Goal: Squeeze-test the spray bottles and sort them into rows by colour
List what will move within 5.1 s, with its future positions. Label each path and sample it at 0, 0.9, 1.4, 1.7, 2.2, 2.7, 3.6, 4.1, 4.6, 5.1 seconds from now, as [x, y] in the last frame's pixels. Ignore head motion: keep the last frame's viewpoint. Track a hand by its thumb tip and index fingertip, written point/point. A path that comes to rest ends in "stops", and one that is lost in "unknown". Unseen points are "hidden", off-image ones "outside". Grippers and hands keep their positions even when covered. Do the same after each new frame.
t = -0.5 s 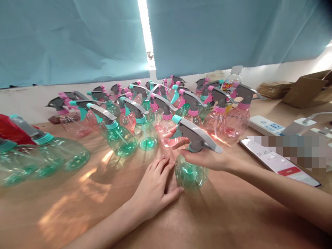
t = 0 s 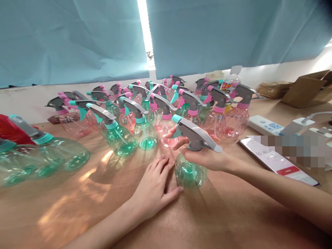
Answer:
right hand: [182, 151]/[169, 138] [184, 148]/[174, 141] [184, 147]/[172, 139] [181, 148]/[170, 138] [182, 146]/[165, 136] [183, 147]/[174, 139] [186, 150]/[174, 135] [182, 150]/[171, 139] [179, 147]/[161, 138] [182, 148]/[175, 141]

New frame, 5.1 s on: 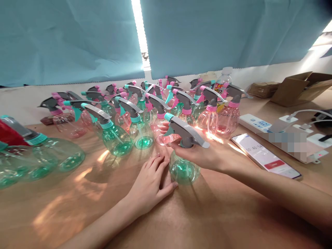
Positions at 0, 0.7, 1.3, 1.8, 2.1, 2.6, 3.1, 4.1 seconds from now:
pale green spray bottle: [185, 156] [186, 156] [187, 159] [187, 157] [188, 159] [183, 162] [100, 186] [84, 155]
left hand: [176, 184]/[172, 166] [176, 184]/[172, 168] [176, 184]/[172, 162] [178, 187]/[175, 162] [179, 187]/[176, 161] [164, 194]/[164, 171] [91, 208]/[95, 188] [57, 203]/[59, 191]
right hand: [175, 146]/[168, 139] [179, 148]/[166, 137] [181, 149]/[187, 146] [175, 146]/[167, 134] [172, 158]/[172, 120] [182, 176]/[179, 150] [96, 202]/[101, 171] [72, 161]/[86, 143]

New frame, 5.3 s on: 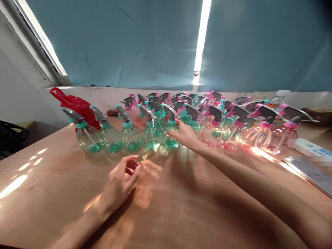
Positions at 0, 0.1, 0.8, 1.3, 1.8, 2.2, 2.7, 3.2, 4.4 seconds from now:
green spray bottle: [172, 131] [172, 131] [210, 172] [266, 171] [253, 157] [254, 157] [253, 153] stops
left hand: [140, 167]/[138, 159] [141, 167]/[140, 160] [215, 194]/[205, 158] [271, 199]/[254, 156] [222, 182]/[222, 159] [220, 179]/[219, 159] [219, 179]/[219, 159] [219, 179]/[216, 161] [218, 178]/[216, 160]
right hand: [167, 132]/[176, 121] [167, 132]/[175, 123] [217, 185]/[211, 167] [259, 152]/[248, 142] [242, 142]/[234, 137] [240, 141]/[237, 141] [241, 141]/[230, 132] [239, 143]/[231, 131] [237, 146]/[228, 127]

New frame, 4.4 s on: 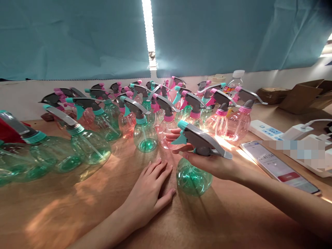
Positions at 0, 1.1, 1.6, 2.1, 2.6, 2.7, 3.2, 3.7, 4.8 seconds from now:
right hand: [182, 156]/[170, 132] [188, 156]/[183, 152] [184, 153]/[172, 138] [181, 155]/[168, 132] [182, 153]/[169, 134] [181, 152]/[169, 134] [181, 150]/[170, 134] [181, 152]/[170, 139] [188, 155]/[174, 134]

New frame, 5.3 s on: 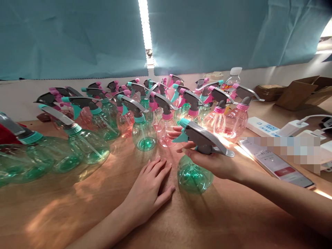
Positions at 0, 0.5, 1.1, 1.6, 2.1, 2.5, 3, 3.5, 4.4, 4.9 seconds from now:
right hand: [183, 150]/[173, 148] [181, 150]/[170, 132] [182, 148]/[169, 133] [183, 151]/[171, 131] [188, 153]/[178, 144] [188, 152]/[173, 140] [187, 150]/[170, 144] [187, 149]/[172, 136] [184, 151]/[173, 134] [185, 150]/[175, 138]

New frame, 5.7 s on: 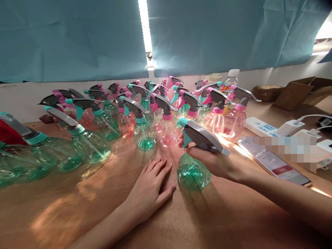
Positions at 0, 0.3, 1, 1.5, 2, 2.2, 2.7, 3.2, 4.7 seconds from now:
green spray bottle: [196, 163] [196, 163] [198, 166] [197, 167] [149, 172] [117, 162] [114, 144] [111, 142] [105, 145]
pale green spray bottle: [144, 131] [144, 131] [144, 131] [144, 131] [144, 131] [144, 131] [144, 131] [144, 131] [147, 171]
left hand: [174, 185]/[173, 164] [174, 185]/[173, 164] [174, 184]/[173, 166] [172, 185]/[172, 168] [132, 208]/[136, 185] [117, 217]/[123, 194] [118, 219]/[123, 195] [117, 220]/[123, 195] [148, 194]/[134, 163]
right hand: [186, 149]/[180, 144] [187, 150]/[176, 133] [183, 149]/[172, 129] [190, 176]/[189, 155] [149, 181]/[153, 154] [111, 173]/[121, 145] [109, 148]/[115, 128] [108, 153]/[116, 123] [135, 184]/[148, 163]

